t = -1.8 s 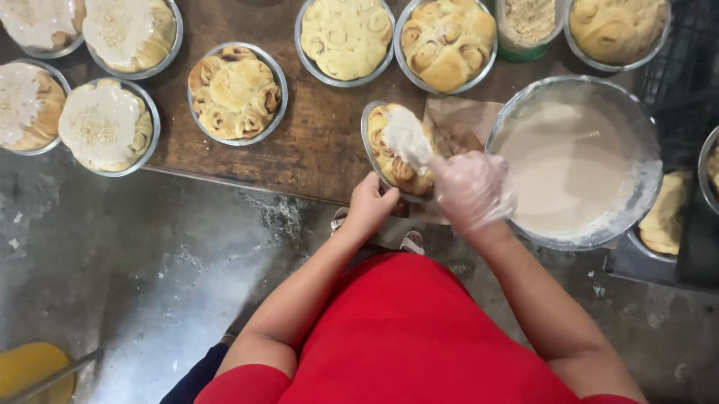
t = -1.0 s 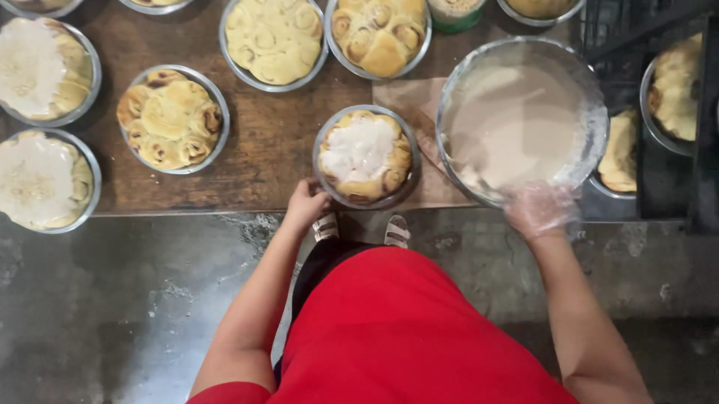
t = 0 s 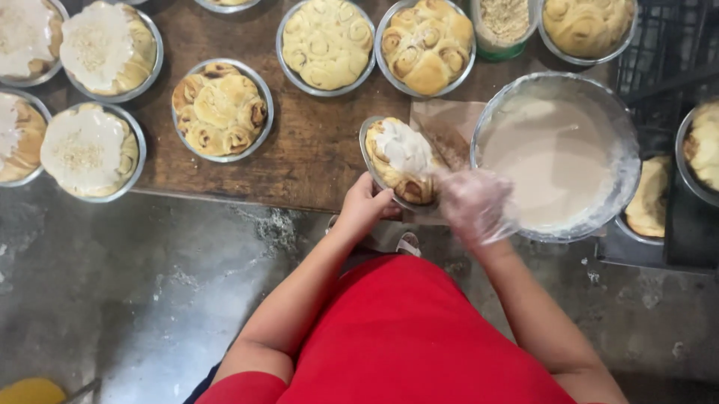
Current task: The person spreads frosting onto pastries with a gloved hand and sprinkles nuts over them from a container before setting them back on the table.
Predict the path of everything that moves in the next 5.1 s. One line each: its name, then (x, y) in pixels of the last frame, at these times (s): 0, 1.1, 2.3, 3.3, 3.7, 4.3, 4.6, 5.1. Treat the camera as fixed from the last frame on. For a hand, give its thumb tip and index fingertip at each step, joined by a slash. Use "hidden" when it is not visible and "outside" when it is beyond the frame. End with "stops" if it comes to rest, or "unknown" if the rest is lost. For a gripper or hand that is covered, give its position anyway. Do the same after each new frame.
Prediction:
metal spoon: (429, 171) (410, 189) (484, 170) (421, 197) (489, 181) (420, 186) (409, 192) (425, 181)
left hand: (390, 190)/(390, 178) (380, 192)/(382, 182) (370, 203)/(368, 197) (375, 189)/(379, 180) (365, 203)/(364, 198) (389, 195)/(390, 187) (382, 196)/(386, 186) (360, 188)/(360, 182)
right hand: (441, 186)/(429, 175) (440, 202)/(430, 192) (488, 184)/(482, 171) (457, 217)/(447, 205) (498, 193)/(496, 184) (441, 202)/(429, 188) (437, 211)/(420, 193) (488, 210)/(484, 207)

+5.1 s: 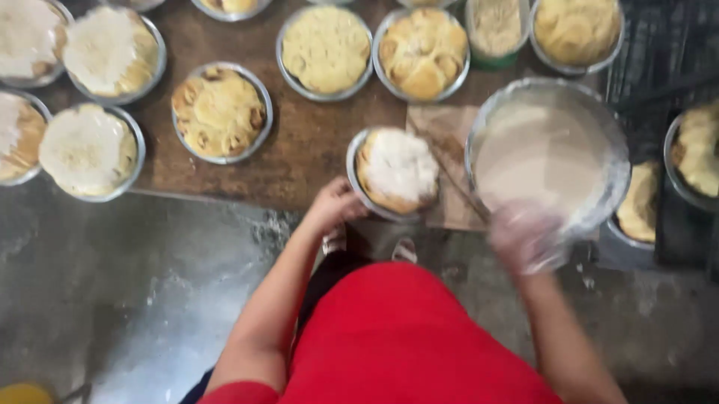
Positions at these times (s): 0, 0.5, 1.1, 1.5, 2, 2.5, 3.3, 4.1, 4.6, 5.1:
round metal pan of cinnamon rolls: (393, 172) (395, 162) (394, 175) (387, 168) (375, 171) (369, 162) (368, 166) (434, 61) (387, 59) (384, 66)
metal spoon: (425, 185) (439, 175) (416, 207) (418, 205) (522, 213) (380, 201) (543, 217) stops
left hand: (360, 190)/(360, 184) (379, 201)/(379, 190) (380, 206)/(381, 188) (364, 193)/(367, 180) (350, 207)/(351, 200) (353, 190)/(358, 180) (337, 217)/(337, 203) (398, 119)/(398, 102) (364, 115)/(364, 100) (357, 124)/(356, 112)
right hand: (487, 217)/(483, 213) (459, 203)/(450, 187) (439, 221)/(426, 204) (451, 226)/(436, 211) (516, 225)/(523, 220) (401, 222)/(390, 203) (499, 42)/(500, 31) outside (431, 28)/(409, 34) outside

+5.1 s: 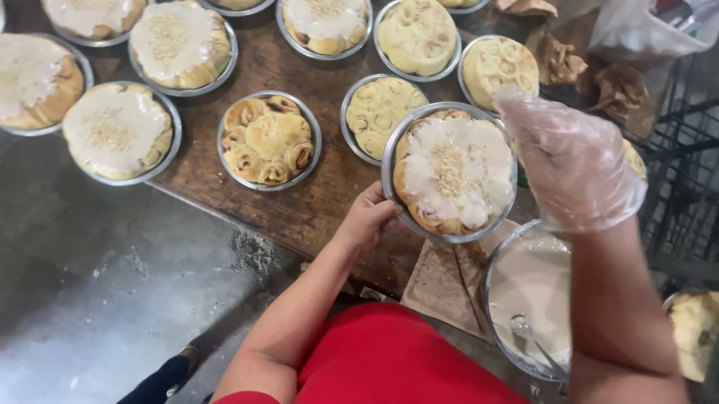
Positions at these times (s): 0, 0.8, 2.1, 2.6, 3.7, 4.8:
round metal pan of cinnamon rolls: (451, 171) (173, 137) (273, 81) stops
round metal pan of browned cinnamon rolls: (268, 140) (268, 140) (360, 233) (378, 230) (372, 253) (377, 254)
metal spoon: (539, 347) (539, 347) (539, 347) (539, 347) (504, 354) (386, 270)
left hand: (398, 203)/(402, 192) (162, 204)/(168, 177) (319, 230)/(315, 224) (332, 233)/(333, 226) (333, 279)/(338, 266) (340, 268)/(344, 256)
right hand: (502, 132)/(497, 105) (345, 138)/(344, 136) (397, 252)/(400, 246) (414, 259)/(415, 248) (514, 370)/(505, 357) (402, 288)/(392, 277)

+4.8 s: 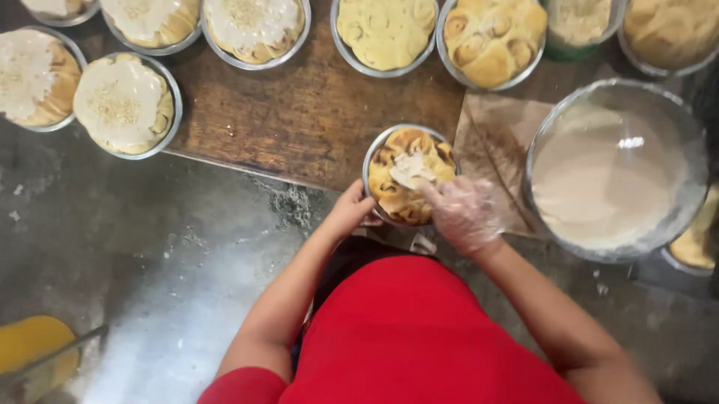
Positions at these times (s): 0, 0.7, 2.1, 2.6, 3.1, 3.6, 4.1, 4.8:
round metal pan of browned cinnamon rolls: (411, 174) (418, 177) (411, 169) (420, 156) (422, 168) (416, 169) (437, 171) (436, 173)
metal spoon: (418, 180) (553, 191) (471, 214) (536, 187) (458, 175) (459, 186) (523, 188) (463, 202)
left hand: (377, 198)/(379, 187) (366, 177)/(364, 169) (365, 175)/(362, 166) (407, 200)/(405, 187) (425, 202)/(420, 187) (392, 196)/(389, 185) (411, 209)/(411, 198) (421, 200)/(422, 186)
right hand: (442, 194)/(428, 186) (555, 209)/(552, 206) (511, 226)/(498, 213) (550, 211)/(540, 198) (473, 192)/(468, 178) (511, 207)/(506, 196) (552, 212)/(540, 198) (499, 210)/(483, 195)

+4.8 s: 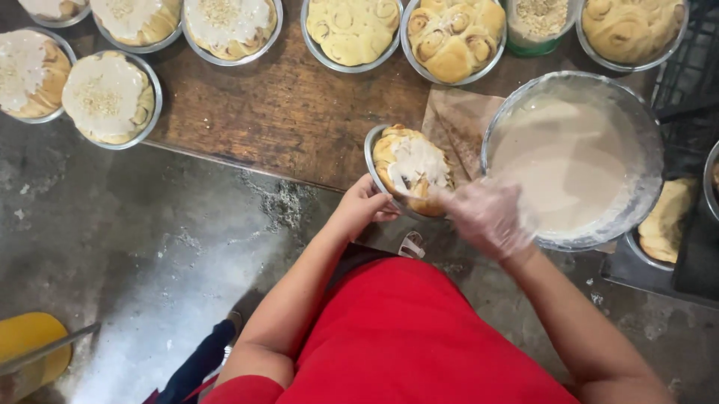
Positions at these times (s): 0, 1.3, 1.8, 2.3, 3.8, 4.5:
round metal pan of browned cinnamon rolls: (409, 171) (401, 159) (400, 146) (411, 173) (400, 162) (413, 163)
metal spoon: (427, 195) (422, 161) (430, 178) (502, 186) (505, 195) (435, 167)
left hand: (389, 195)/(392, 181) (393, 189)/(392, 176) (385, 179)/(385, 163) (373, 204)/(374, 200) (349, 181)/(348, 172) (403, 196)/(402, 182)
right hand: (455, 200)/(439, 185) (436, 171)/(432, 167) (451, 205)/(444, 191) (515, 202)/(509, 191) (525, 204)/(523, 196) (447, 175)/(442, 165)

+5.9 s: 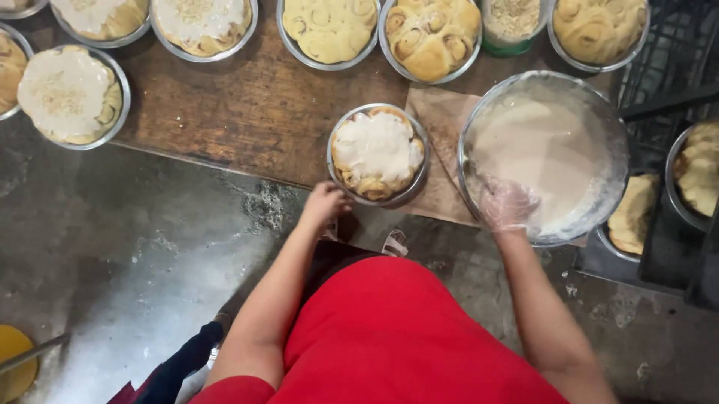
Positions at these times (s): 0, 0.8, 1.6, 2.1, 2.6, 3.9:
round metal pan of browned cinnamon rolls: (377, 154) (394, 161) (393, 160) (390, 158) (392, 164) (385, 150)
metal spoon: (479, 177) (413, 167) (493, 187) (407, 174) (416, 180) (404, 160)
left hand: (341, 189)/(338, 180) (384, 191)/(384, 176) (356, 197)/(355, 189) (378, 186)/(378, 171) (364, 177)/(367, 168) (379, 186)/(378, 171)
right hand: (495, 185)/(495, 174) (432, 174)/(420, 167) (502, 197)/(498, 188) (432, 182)/(425, 176) (434, 186)/(417, 180) (421, 160)/(415, 152)

